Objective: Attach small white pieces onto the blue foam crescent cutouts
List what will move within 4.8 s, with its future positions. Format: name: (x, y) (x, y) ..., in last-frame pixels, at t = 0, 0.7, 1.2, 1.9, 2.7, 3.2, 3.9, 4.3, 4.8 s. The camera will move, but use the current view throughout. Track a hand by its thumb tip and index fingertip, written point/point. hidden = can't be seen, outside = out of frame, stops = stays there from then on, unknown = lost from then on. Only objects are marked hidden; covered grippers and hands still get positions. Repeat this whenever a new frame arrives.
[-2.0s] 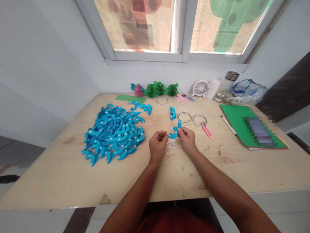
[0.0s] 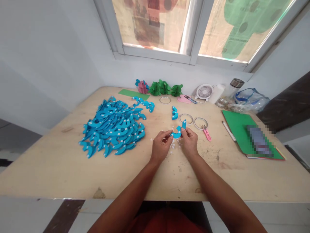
blue foam crescent cutout: (179, 131) (179, 132) (178, 132) (174, 130) (174, 128) (175, 128) (176, 130) (167, 137) (167, 141)
left hand: (173, 137)/(174, 131) (173, 137)/(174, 133) (171, 138)/(173, 135) (168, 136)/(170, 133) (171, 137)/(171, 135) (172, 136)/(170, 134) (174, 138)/(172, 139) (169, 134)/(168, 134) (170, 135)/(168, 136)
right hand: (182, 129)/(180, 134) (182, 129)/(180, 133) (181, 130)/(179, 136) (177, 132)/(175, 136) (174, 134)/(173, 139) (175, 133)/(173, 139) (175, 134)/(173, 139) (168, 140)/(168, 146) (169, 140)/(172, 148)

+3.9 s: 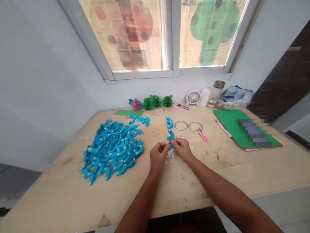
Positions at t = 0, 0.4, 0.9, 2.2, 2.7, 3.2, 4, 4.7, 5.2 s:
blue foam crescent cutout: (171, 138) (165, 146) (165, 150) (168, 151) (169, 154) (169, 151) (169, 152) (169, 152) (163, 149)
left hand: (170, 145)/(169, 147) (165, 143)/(165, 143) (166, 143)/(165, 145) (166, 145)/(167, 145) (168, 146)/(170, 146) (168, 147)/(170, 147) (168, 146)/(169, 147) (169, 147)/(171, 148) (160, 142)/(160, 142)
right hand: (171, 142)/(170, 147) (166, 149)/(167, 155) (166, 149)/(171, 156) (171, 144)/(169, 143) (169, 144)/(167, 144) (170, 145)/(167, 145) (170, 145)/(167, 145) (172, 144)/(170, 146) (170, 147)/(168, 147)

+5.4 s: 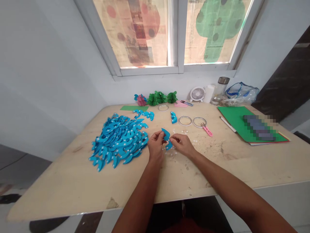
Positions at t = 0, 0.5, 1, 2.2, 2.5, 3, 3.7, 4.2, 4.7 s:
blue foam crescent cutout: (167, 138) (171, 134) (171, 134) (171, 140) (170, 141) (170, 144) (168, 149) (171, 142) (171, 143)
left hand: (164, 132)/(164, 133) (173, 136)/(173, 136) (171, 135)/(171, 137) (172, 135)/(172, 136) (170, 133)/(171, 134) (168, 135)/(169, 130) (163, 139)/(163, 128) (169, 135)/(160, 124) (164, 136)/(162, 130)
right hand: (171, 141)/(170, 143) (173, 136)/(172, 140) (174, 136)/(173, 140) (173, 137)/(174, 143) (172, 139)/(175, 145) (171, 139)/(174, 146) (170, 145)/(175, 150) (173, 138)/(176, 144) (172, 139)/(175, 146)

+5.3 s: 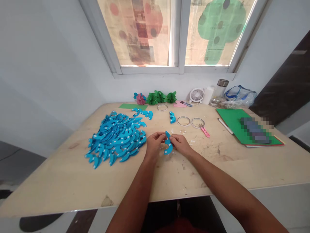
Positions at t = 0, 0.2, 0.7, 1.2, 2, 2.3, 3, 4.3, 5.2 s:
blue foam crescent cutout: (168, 142) (169, 141) (171, 137) (170, 130) (171, 133) (170, 132) (171, 133) (167, 132) (171, 129)
right hand: (169, 138)/(173, 145) (170, 137)/(173, 145) (174, 133)/(175, 140) (171, 137)/(170, 139) (172, 137)/(171, 140) (172, 137)/(170, 140) (172, 137)/(171, 140) (175, 135)/(174, 135) (173, 134)/(174, 135)

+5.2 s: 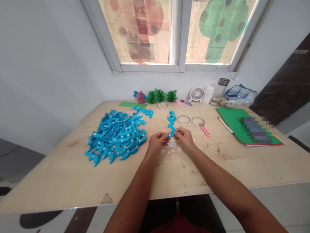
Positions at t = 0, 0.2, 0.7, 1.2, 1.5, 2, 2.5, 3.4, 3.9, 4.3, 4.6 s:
right hand: (173, 132)/(174, 134) (174, 132)/(175, 133) (171, 136)/(171, 138) (172, 137)/(171, 139) (172, 137)/(171, 139) (172, 137)/(171, 139) (172, 136)/(171, 138) (172, 137)/(171, 138) (172, 137)/(171, 138) (174, 134)/(174, 136) (180, 132)/(179, 131)

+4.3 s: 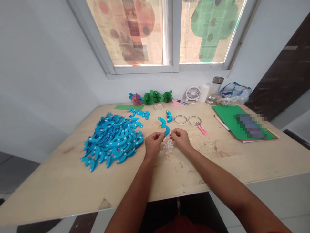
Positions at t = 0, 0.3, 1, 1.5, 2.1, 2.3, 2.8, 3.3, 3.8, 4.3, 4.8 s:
blue foam crescent cutout: (164, 126) (164, 127) (168, 128) (170, 127) (170, 126) (171, 126) (173, 125) (172, 126) (172, 126) (170, 126) (170, 123)
blue foam crescent cutout: hidden hidden hidden hidden hidden hidden hidden (135, 143) (141, 138) (153, 126) (166, 126)
left hand: (164, 135)/(165, 137) (164, 134)/(165, 136) (166, 136)/(166, 138) (171, 139)/(169, 132) (170, 138)/(169, 131) (169, 136)/(168, 131) (142, 136)/(144, 135) (130, 151)/(128, 150) (131, 145)/(129, 143) (157, 136)/(153, 133) (168, 134)/(164, 130)
right hand: (171, 134)/(170, 137) (176, 132)/(175, 131) (171, 130)/(171, 137) (172, 131)/(173, 137) (174, 129)/(174, 133) (175, 128)/(173, 130) (175, 127)/(174, 129) (174, 129)/(172, 130) (174, 129)/(171, 130) (172, 129)/(169, 131) (173, 128)/(172, 132)

